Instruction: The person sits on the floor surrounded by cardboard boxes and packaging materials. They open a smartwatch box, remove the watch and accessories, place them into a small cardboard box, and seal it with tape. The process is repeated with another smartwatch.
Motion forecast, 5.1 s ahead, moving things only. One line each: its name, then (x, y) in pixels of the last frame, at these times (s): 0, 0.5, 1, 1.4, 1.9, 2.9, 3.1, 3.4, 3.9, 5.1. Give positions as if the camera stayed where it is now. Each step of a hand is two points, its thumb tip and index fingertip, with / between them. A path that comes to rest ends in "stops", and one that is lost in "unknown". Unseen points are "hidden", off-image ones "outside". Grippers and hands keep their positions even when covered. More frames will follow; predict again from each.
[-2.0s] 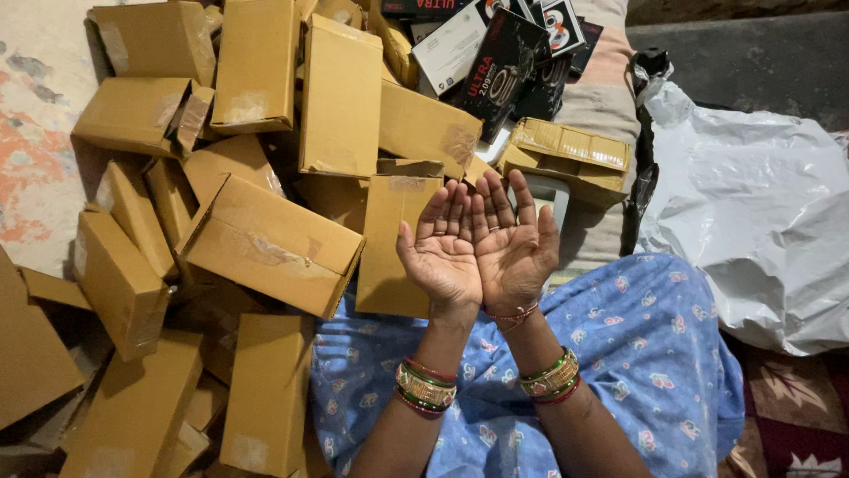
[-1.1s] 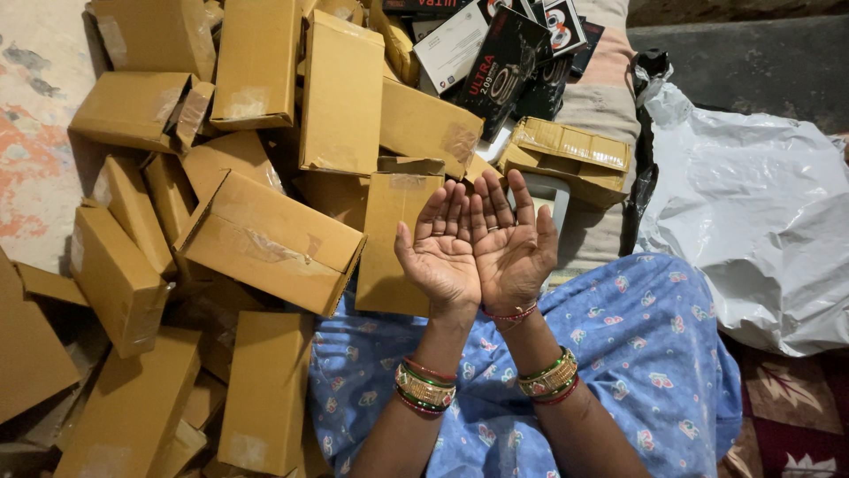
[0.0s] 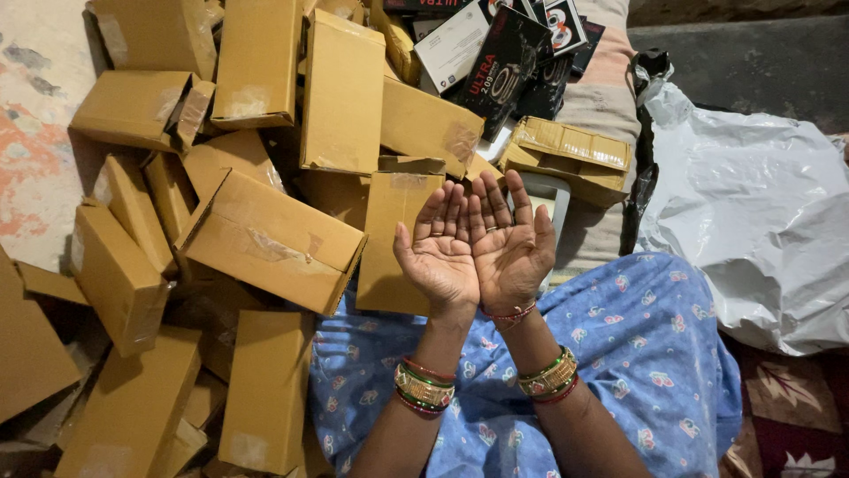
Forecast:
grey tape dispenser: (548, 206) (548, 206) (548, 206) (548, 206) (548, 206) (535, 242) (551, 209) (546, 197) (559, 209) (554, 181)
crumpled yellow taped box with open flap: (568, 159) (568, 159) (559, 157) (576, 137) (518, 120) (362, 72) stops
long brown box with taped end: (395, 242) (395, 242) (395, 242) (395, 242) (395, 242) (395, 242) (395, 242) (395, 242) (395, 242) (359, 269)
left hand: (394, 225)/(440, 193) (397, 225)/(441, 195) (398, 234)/(437, 205) (395, 244)/(431, 218) (468, 267)/(472, 245) (561, 300)/(501, 267) (570, 261)/(521, 239) (558, 261)/(514, 226) (565, 261)/(530, 251) (373, 301)/(378, 287)
right hand: (545, 209)/(510, 175) (548, 204)/(512, 171) (582, 195)/(593, 169) (644, 138)/(651, 143) (432, 98)/(447, 15) (505, 205)/(551, 166) (523, 177)/(571, 134) (528, 171)/(576, 125) (537, 180)/(576, 166) (457, 242)/(481, 231)

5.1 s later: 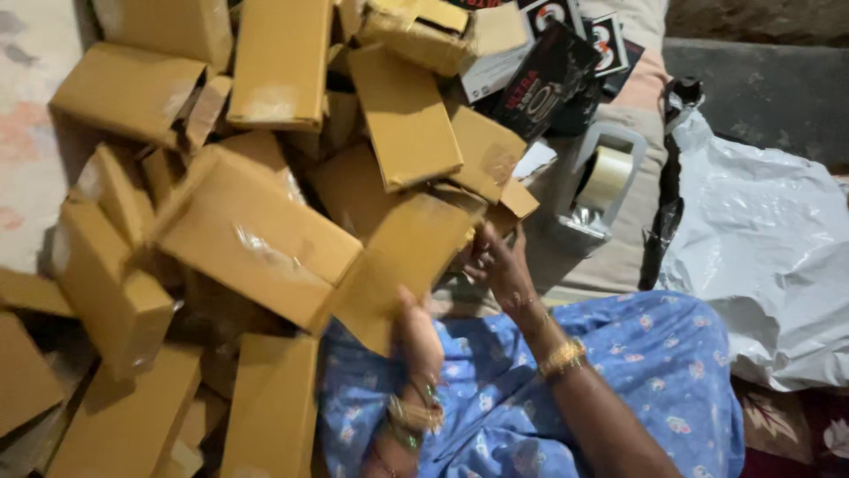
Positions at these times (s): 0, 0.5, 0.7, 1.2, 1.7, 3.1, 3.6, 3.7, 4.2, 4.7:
black ULTRA smartwatch box (lid): (545, 84) (545, 84) (545, 84) (545, 84) (555, 83) (522, 304) stops
crumpled yellow taped box with open flap: (424, 33) (424, 33) (424, 33) (424, 33) (424, 33) (517, 134) (318, 22) (351, 34) (395, 76) (395, 76)
wide brown box with open end flaps: (255, 236) (201, 144) (213, 173) (205, 146) (231, 167) (359, 234) (189, 70) (221, 103) (369, 187) (363, 112)
long brown box with taped end: (401, 266) (338, 182) (343, 209) (328, 195) (338, 235) (374, 192) stops
brown box with tape patch: (486, 153) (486, 153) (486, 153) (486, 153) (486, 153) (486, 153) (486, 153) (486, 153) (521, 211) (487, 148)
open brown carton with spread flaps: (512, 207) (456, 188) (452, 194) (444, 188) stops
left hand: (400, 293)/(397, 273) (311, 183)/(332, 177) (330, 227)/(338, 218) (308, 206)/(305, 195) (285, 260)/(287, 257) (354, 259)/(343, 234) (153, 69)/(46, 72) (126, 72)/(18, 62) (384, 173)/(273, 109) (362, 133)/(281, 60)
right hand: (491, 235)/(509, 222) (424, 189)/(424, 189) (417, 226)/(456, 209) (412, 235)/(442, 213) (551, 109)/(579, 107) (538, 179)/(518, 178) (377, 23)/(388, 22) (404, 92)/(428, 50) (480, 239)/(558, 182) (477, 140)/(510, 119)

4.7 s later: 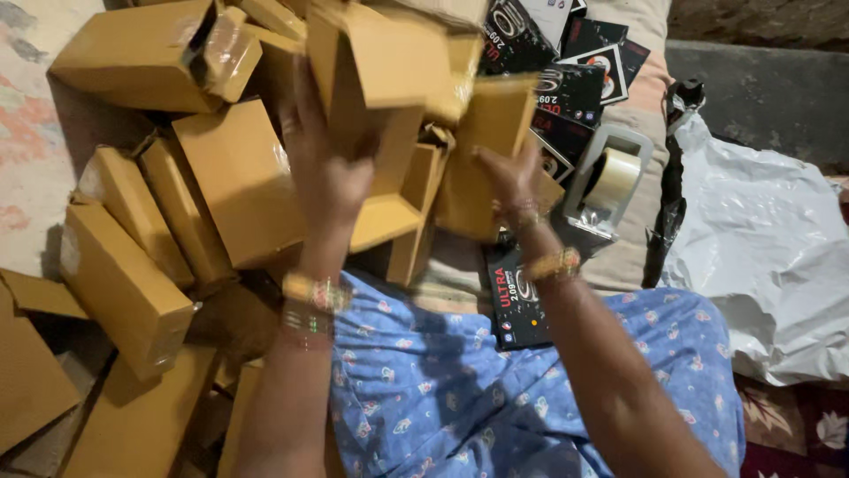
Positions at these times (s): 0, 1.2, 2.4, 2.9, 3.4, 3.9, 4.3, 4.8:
black ULTRA smartwatch box (lid): (521, 295) (521, 295) (521, 295) (513, 273) (525, 261) (529, 263) (537, 281) (537, 281)
wide brown box with open end flaps: (378, 113) (361, 33) (361, 33) (361, 33) (358, 76) (434, 141) (459, 140) (188, 34)
long brown box with taped end: (418, 212) (420, 196) (399, 77) (399, 79) (399, 79) (399, 79) (481, 230) (499, 102)
brown box with tape patch: (488, 153) (479, 79) (493, 60) (583, 94) stops
left hand: (370, 136)/(297, 64) (414, 173)/(372, 151) (435, 112)/(430, 51) (373, 120)/(381, 122) (278, 91)/(275, 97) (412, 247)/(372, 232) (436, 172)/(390, 96) (142, 3)/outside
right hand: (477, 146)/(508, 127) (452, 161)/(456, 103) (484, 120)/(482, 59) (482, 326)/(528, 257) (510, 313)/(536, 253) (503, 299)/(535, 254) (495, 261)/(518, 229) (524, 136)/(544, 102)

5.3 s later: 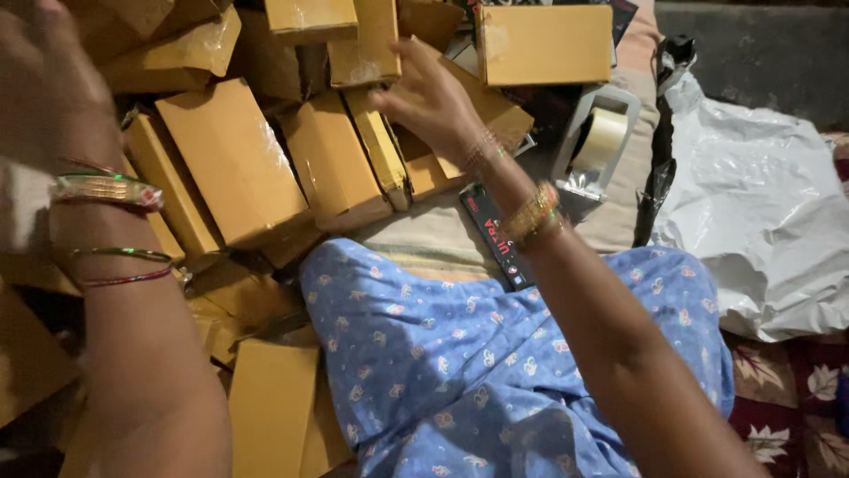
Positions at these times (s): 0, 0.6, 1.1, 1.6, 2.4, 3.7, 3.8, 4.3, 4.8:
black ULTRA smartwatch box (lid): (496, 236) (490, 223) (506, 216) (505, 214) (487, 209) (490, 208) (491, 206) (499, 210) (510, 218)
white tray with smartwatch: hidden hidden hidden hidden hidden (469, 208) (467, 207) (473, 226) (452, 226)
wide brown box with open end flaps: (152, 29) (130, 78) (130, 78) (130, 78) hidden hidden hidden hidden hidden
left hand: (89, 28)/(39, 10) (478, 259)/(469, 254) (530, 332)/(513, 328) (477, 236)/(478, 241) (461, 230)/(458, 223) (477, 235)/(479, 232) (477, 237)/(479, 232) (473, 232)/(475, 229) (441, 234)/(444, 234)
right hand: (376, 101)/(397, 42) (491, 276)/(521, 219) (506, 273)/(536, 213) (498, 266)/(531, 213) (490, 259)/(505, 215) (497, 251)/(510, 210) (500, 249)/(511, 210) (513, 242)/(511, 214) (548, 219)/(520, 220)

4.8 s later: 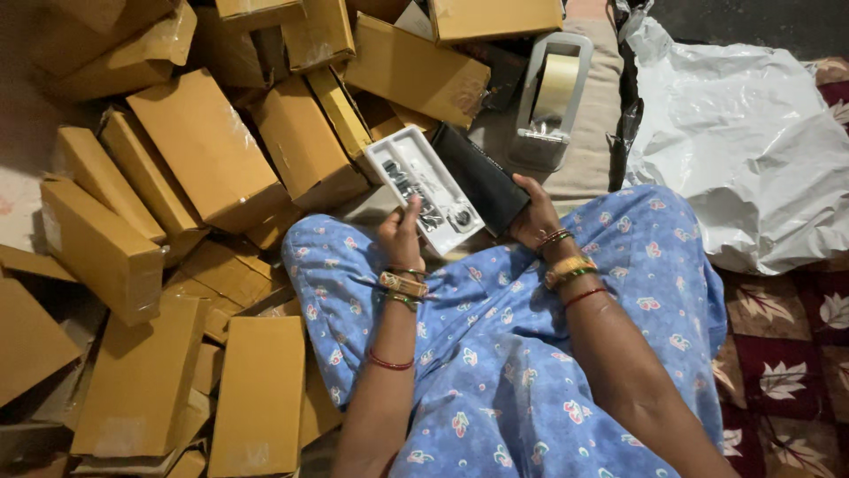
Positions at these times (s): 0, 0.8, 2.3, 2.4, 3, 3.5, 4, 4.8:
black ULTRA smartwatch box (lid): (480, 179) (473, 186) (434, 196) (435, 195) (403, 213) (420, 203) (430, 202) (494, 139)
white tray with smartwatch: (423, 190) (376, 169) (409, 202) (409, 202) hidden hidden hidden hidden
left hand: (412, 198)/(417, 199) (378, 193)/(381, 185) (420, 205)/(424, 221) (411, 203)/(427, 209) (327, 196)/(359, 159) (352, 188)/(371, 175) (367, 186)/(383, 176) (369, 135)/(327, 135)
right hand: (518, 176)/(493, 182) (524, 173)/(494, 186) (445, 249)/(449, 197) (444, 253)/(445, 199) (434, 272)/(418, 220) (455, 209)/(478, 171) (470, 204)/(473, 193) (537, 164)/(539, 156)

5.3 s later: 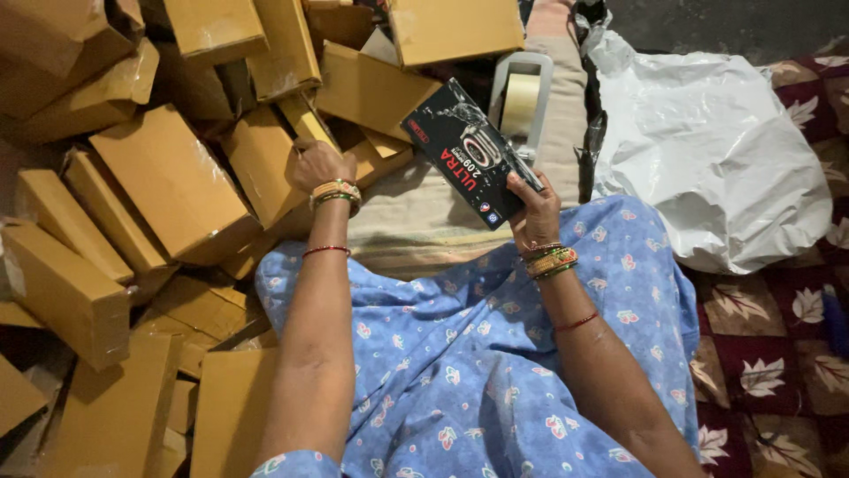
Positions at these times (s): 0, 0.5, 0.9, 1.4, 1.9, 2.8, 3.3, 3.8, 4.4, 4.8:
black ULTRA smartwatch box (lid): (471, 153) (477, 146) (470, 149) (449, 205) (391, 267) (445, 207) (453, 209) (402, 210) (388, 257) hidden
slim brown cardboard box: (375, 92) (375, 92) (375, 92) (375, 92) (375, 92) (375, 92) (375, 92) (375, 92) (404, 201) (360, 170)
flat yellow tape-covered box: (306, 125) (306, 170) (192, 208) (243, 201) (346, 236) (375, 184) (387, 185) (273, 189) (286, 191) (412, 179)
open brown carton with spread flaps: (373, 153) (379, 189) (303, 180) (370, 201) (381, 95) (160, 461) stops
left hand: (347, 156)/(296, 145) (314, 180)/(291, 167) (220, 255)/(182, 243) (269, 268)/(232, 254) (302, 238)/(296, 224) (345, 218)/(336, 205) (389, 205)/(346, 203) (289, 234)/(270, 226) (294, 231)/(295, 223) (383, 201)/(392, 196)
right hand: (515, 179)/(519, 170) (520, 171)/(524, 161) (510, 175)/(514, 167) (446, 212)/(444, 183) (417, 188)/(438, 122) (441, 223)/(476, 214) (456, 221)/(472, 213) (429, 237)/(441, 212) (423, 261)/(431, 239) (441, 252)/(434, 235)

